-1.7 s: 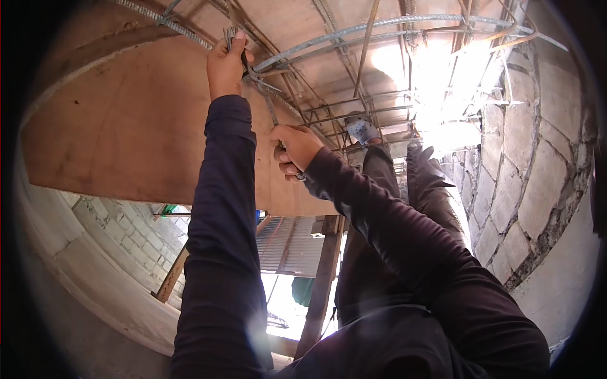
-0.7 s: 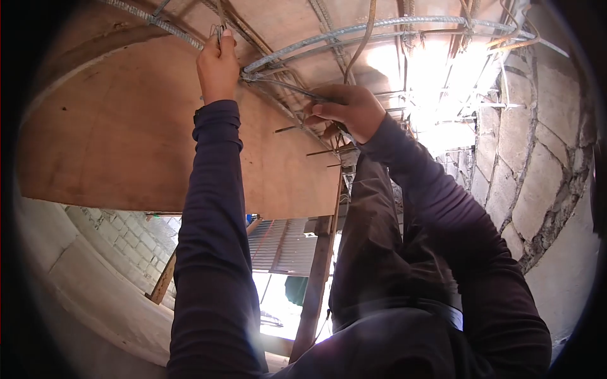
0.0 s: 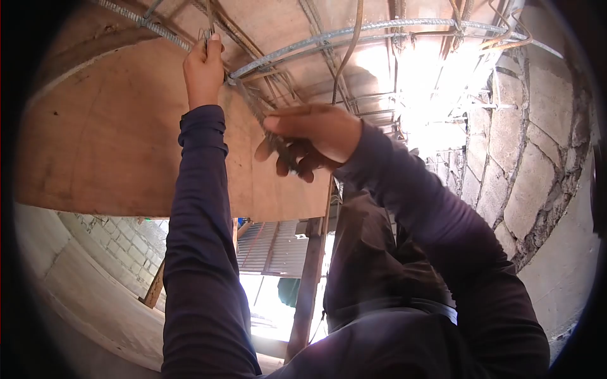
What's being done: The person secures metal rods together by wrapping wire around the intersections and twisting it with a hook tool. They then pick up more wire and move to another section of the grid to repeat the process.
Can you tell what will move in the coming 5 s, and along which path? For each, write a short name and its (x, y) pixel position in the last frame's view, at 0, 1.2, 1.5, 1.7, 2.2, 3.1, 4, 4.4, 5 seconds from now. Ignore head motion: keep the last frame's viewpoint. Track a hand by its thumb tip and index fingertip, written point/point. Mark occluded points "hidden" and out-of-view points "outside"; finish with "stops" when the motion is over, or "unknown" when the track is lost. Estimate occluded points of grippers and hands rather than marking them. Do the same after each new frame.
metal hook tool: (267, 128) (278, 106) (277, 113) (271, 113) (269, 110) (277, 100) (534, 189) hidden hidden
left hand: (217, 37)/(219, 49) (215, 34)/(217, 45) (214, 34)/(217, 47) (214, 34)/(219, 48) (218, 30)/(220, 44) (214, 34)/(218, 46) (421, 314)/(411, 305) outside unknown
right hand: (271, 120)/(261, 130) (294, 114)/(294, 127) (280, 122)/(277, 131) (290, 113)/(287, 123) (266, 130)/(276, 113) (290, 111)/(303, 106) (528, 204)/(529, 193) unknown

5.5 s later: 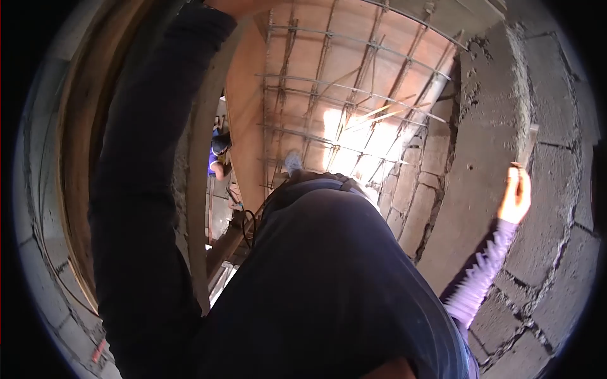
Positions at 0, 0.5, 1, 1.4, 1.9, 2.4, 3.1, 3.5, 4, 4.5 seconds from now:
metal hook tool: (525, 156) (526, 191) (526, 191) (527, 191) (526, 189) (293, 171) (330, 168) (412, 161) (402, 173) (360, 127)
bundle of tie wires: hidden hidden outside outside outside hidden hidden (342, 160) (368, 130) (369, 63)
left hand: outside outside outside outside outside outside (317, 1)/(304, 0) (354, 160)/(340, 158) (374, 128)/(366, 143) (377, 64)/(373, 65)
right hand: (513, 171)/(515, 166) (521, 194)/(527, 196) (521, 191)/(526, 199) (522, 190)/(523, 199) (515, 181)/(517, 185) (291, 182)/(297, 183) (337, 174)/(339, 180) (416, 159)/(416, 166) (396, 156)/(393, 163) (357, 117)/(359, 125)

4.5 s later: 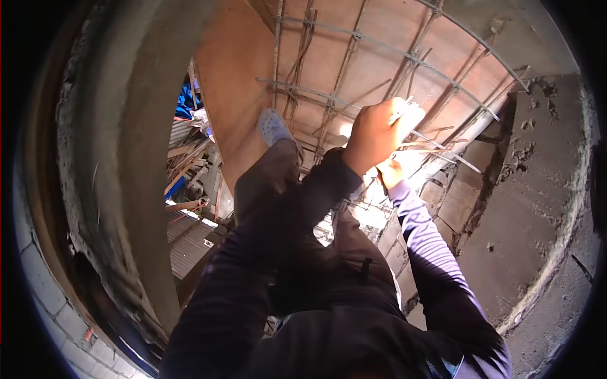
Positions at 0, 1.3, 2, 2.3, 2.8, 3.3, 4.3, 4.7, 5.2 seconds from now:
metal hook tool: (374, 176) (289, 80) (288, 74) (288, 75) (288, 75) (397, 175) (429, 241) (443, 262) (468, 272)
bundle of tie wires: (402, 112) (355, 39) (359, 52) (304, 86) hidden hidden (393, 269) (391, 295) (385, 318)
left hand: (414, 117)/(408, 114) (372, 47)/(357, 57) (378, 60)/(363, 67) (285, 59)/(292, 61) (274, 77)/(278, 83) (279, 81)/(284, 81) (395, 273)/(381, 289) (393, 308)/(385, 314) (380, 319)/(379, 323)
right hand: (373, 163)/(374, 173) (297, 65)/(294, 66) (293, 58)/(290, 62) (299, 58)/(297, 61) (288, 72)/(287, 74) (402, 162)/(398, 158) (404, 266)/(404, 254) (406, 289)/(407, 280) (425, 307)/(426, 296)

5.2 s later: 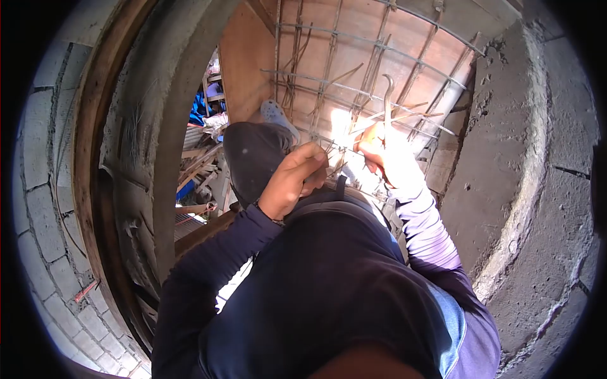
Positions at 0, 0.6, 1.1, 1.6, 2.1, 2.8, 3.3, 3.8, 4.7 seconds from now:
metal hook tool: (388, 116) (503, 138) (521, 149) (528, 155) (529, 162) (510, 156) (423, 105) (330, 139) (329, 98)
bundle of tie wires: (327, 156) (174, 122) (148, 110) (146, 111) (149, 116) (147, 118) (146, 118) (146, 118) (304, 122)
single folded tie wire: (349, 149) (457, 158) (476, 168) (484, 172) (487, 176) (467, 172) (381, 123) hidden hidden
left hand: (322, 154)/(325, 165) (166, 122)/(179, 122) (150, 112)/(145, 110) (150, 113)/(145, 110) (150, 118)/(149, 121) (152, 118)/(152, 126) (152, 121)/(150, 121) (152, 119)/(152, 124) (301, 123)/(308, 136)
right hand: (362, 150)/(365, 149) (494, 140)/(486, 133) (513, 153)/(507, 139) (521, 160)/(515, 140) (525, 165)/(518, 150) (501, 158)/(495, 148) (404, 127)/(398, 126) (322, 163)/(324, 163) (307, 122)/(315, 125)

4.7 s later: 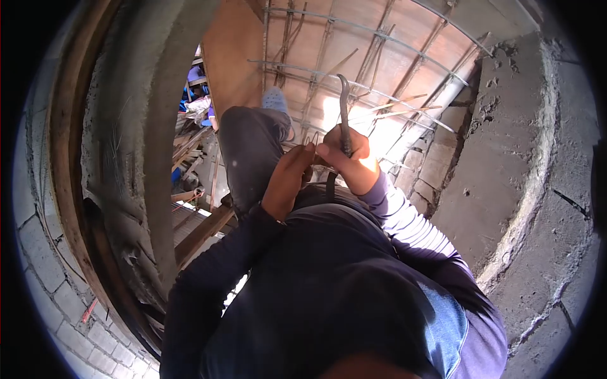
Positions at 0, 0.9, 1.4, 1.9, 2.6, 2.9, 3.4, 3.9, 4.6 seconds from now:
metal hook tool: (344, 121) (350, 121) (339, 145) (350, 124) (361, 136) (365, 120) (360, 121) (330, 80) (336, 66)
bundle of tie wires: (312, 144) (328, 143) (286, 148) (320, 137) (283, 128) (307, 127) (321, 135) (295, 91) (261, 65)
single folded tie wire: hidden hidden hidden hidden (331, 171) (337, 148) (337, 135) hidden hidden
left hand: (309, 146)/(318, 160) (328, 143)/(333, 158) (291, 138)/(298, 141) (332, 150)/(326, 153) (240, 98)/(252, 116) (325, 139)/(325, 135) (333, 141)/(324, 138) (297, 83)/(299, 93) (253, 57)/(256, 56)
right hand: (319, 151)/(328, 154) (332, 136)/(331, 140) (330, 159)/(344, 158) (338, 156)/(340, 151) (350, 159)/(361, 177) (345, 141)/(348, 161) (349, 126)/(346, 146) (328, 76)/(331, 103) (325, 69)/(335, 77)

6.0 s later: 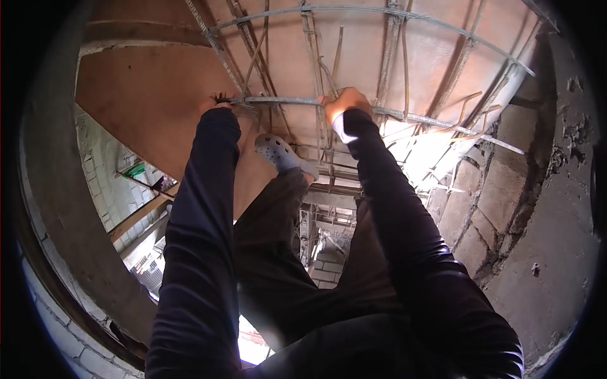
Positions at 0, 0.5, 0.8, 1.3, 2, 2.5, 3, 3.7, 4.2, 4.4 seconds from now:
bundle of tie wires: (228, 100) (219, 134) (258, 151) (267, 139) (268, 138) (268, 135) (268, 134) (266, 134) (268, 130) (268, 127)
single folded tie wire: hidden (243, 132) (233, 123) (249, 114) (248, 108) (247, 104) stops
left hand: (212, 99)/(215, 91) (208, 125)/(211, 120) (230, 138)/(238, 136) (244, 109)/(258, 115) (249, 108)/(260, 107) (249, 107)/(259, 108) (249, 107)/(259, 108) (248, 107)/(254, 107) stops

